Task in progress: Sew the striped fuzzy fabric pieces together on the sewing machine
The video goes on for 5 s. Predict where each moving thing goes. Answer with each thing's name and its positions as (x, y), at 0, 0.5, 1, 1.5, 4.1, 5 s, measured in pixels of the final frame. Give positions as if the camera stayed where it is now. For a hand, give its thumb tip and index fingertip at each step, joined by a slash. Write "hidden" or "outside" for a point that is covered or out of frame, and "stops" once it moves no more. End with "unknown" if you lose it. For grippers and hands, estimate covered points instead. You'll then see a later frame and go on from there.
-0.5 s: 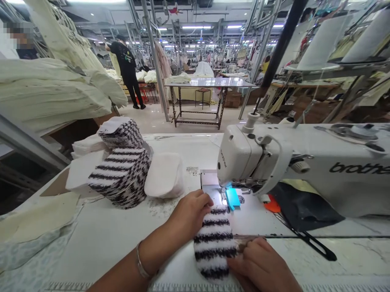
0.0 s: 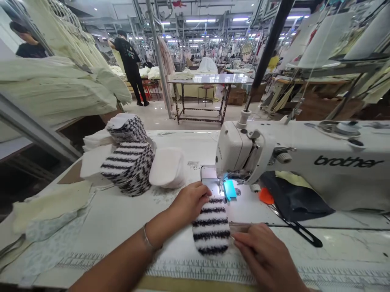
black-and-white striped fuzzy fabric piece: (211, 225) (212, 232) (214, 234) (218, 218) (216, 214) (222, 214)
left hand: (207, 198)/(211, 199) (208, 200)/(212, 197) (219, 219)/(221, 212) (223, 208)/(225, 198) (221, 206)/(218, 204) (225, 216)/(224, 209)
right hand: (239, 244)/(232, 242) (225, 264)/(219, 260) (230, 252)/(224, 244) (230, 227)/(226, 228) (249, 232)/(238, 230) (235, 225)/(235, 236)

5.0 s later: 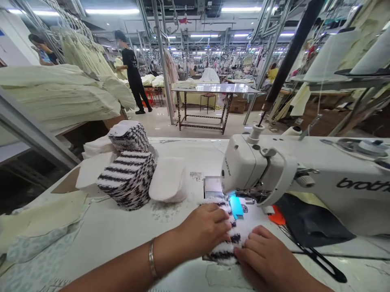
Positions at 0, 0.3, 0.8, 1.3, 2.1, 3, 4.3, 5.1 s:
black-and-white striped fuzzy fabric piece: (229, 235) (229, 235) (228, 235) (227, 235) (226, 235) (220, 220) (224, 209) (220, 209)
left hand: (232, 238)/(231, 230) (232, 237)/(231, 227) (233, 232)/(229, 230) (229, 232)/(223, 231) (231, 237)/(229, 228) (228, 219)/(229, 214) (226, 209)/(223, 208) (211, 208)/(215, 206)
right hand: (244, 250)/(244, 264) (242, 249)/(244, 263) (250, 241)/(243, 247) (246, 250)/(240, 258) (241, 241)/(238, 248) (235, 225)/(230, 227) (238, 227)/(232, 229) (233, 228)/(227, 229)

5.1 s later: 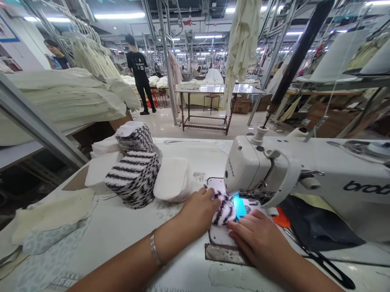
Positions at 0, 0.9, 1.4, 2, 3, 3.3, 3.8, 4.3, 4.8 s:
black-and-white striped fuzzy fabric piece: (223, 209) (230, 217) (224, 221) (228, 218) (225, 213) stops
left hand: (214, 208)/(219, 206) (230, 219)/(232, 218) (224, 216)/(234, 216) (227, 216)/(233, 214) (226, 212)/(227, 215) (227, 213)/(227, 213) (228, 212)/(226, 213) (224, 209)/(227, 214) (227, 213)/(228, 214)
right hand: (236, 229)/(230, 229) (240, 235)/(236, 241) (236, 236)/(231, 239) (234, 230)/(239, 242) (237, 223)/(238, 231) (241, 220)/(236, 224) (237, 222)/(232, 222) (236, 223)/(234, 227) (241, 223)/(236, 223)

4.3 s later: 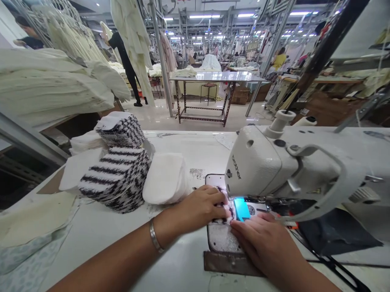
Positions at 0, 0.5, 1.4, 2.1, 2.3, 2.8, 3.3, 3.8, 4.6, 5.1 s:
black-and-white striped fuzzy fabric piece: (227, 213) (228, 216) (227, 217) (230, 234) (228, 233) (226, 225) (231, 222) (229, 219) (230, 231) (230, 228)
left hand: (225, 213)/(229, 217) (228, 216)/(229, 218) (231, 214)/(231, 213) (230, 231)/(227, 229) (230, 251)/(225, 243) (229, 241)/(227, 244) (244, 248)/(241, 243) (243, 249)/(244, 248) (240, 243)/(239, 228) (236, 236)/(237, 219)
right hand: (239, 230)/(236, 233) (246, 231)/(239, 229) (250, 230)/(241, 229) (256, 235)/(247, 235) (257, 256)/(250, 261) (243, 253)/(247, 266) (254, 253)/(253, 260) (252, 250)/(253, 258) (247, 259)/(248, 272) (246, 248)/(248, 262)

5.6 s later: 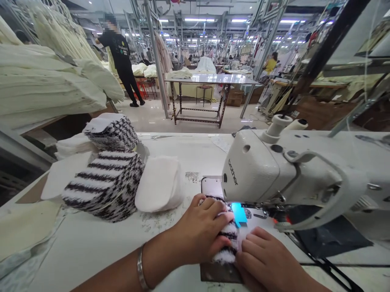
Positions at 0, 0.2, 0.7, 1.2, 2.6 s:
black-and-white striped fuzzy fabric piece: (227, 234) (226, 233) (223, 230) (216, 213) (215, 204)
left hand: (232, 242)/(235, 219) (231, 242)/(233, 222) (231, 236)/(231, 219) (237, 249)/(230, 241) (232, 237)/(231, 231)
right hand: (244, 257)/(245, 271) (243, 256)/(246, 272) (241, 252)/(245, 265) (238, 237)/(242, 248) (235, 237)/(240, 248)

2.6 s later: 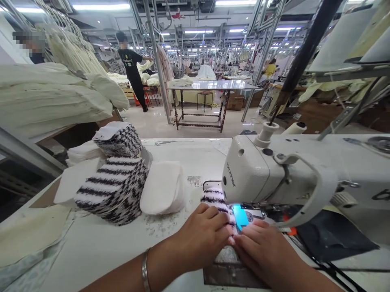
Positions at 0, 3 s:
black-and-white striped fuzzy fabric piece: (217, 206) outside
left hand: (234, 239)/(233, 233) outside/(154, 269)
right hand: (237, 239)/(242, 250) outside/(221, 238)

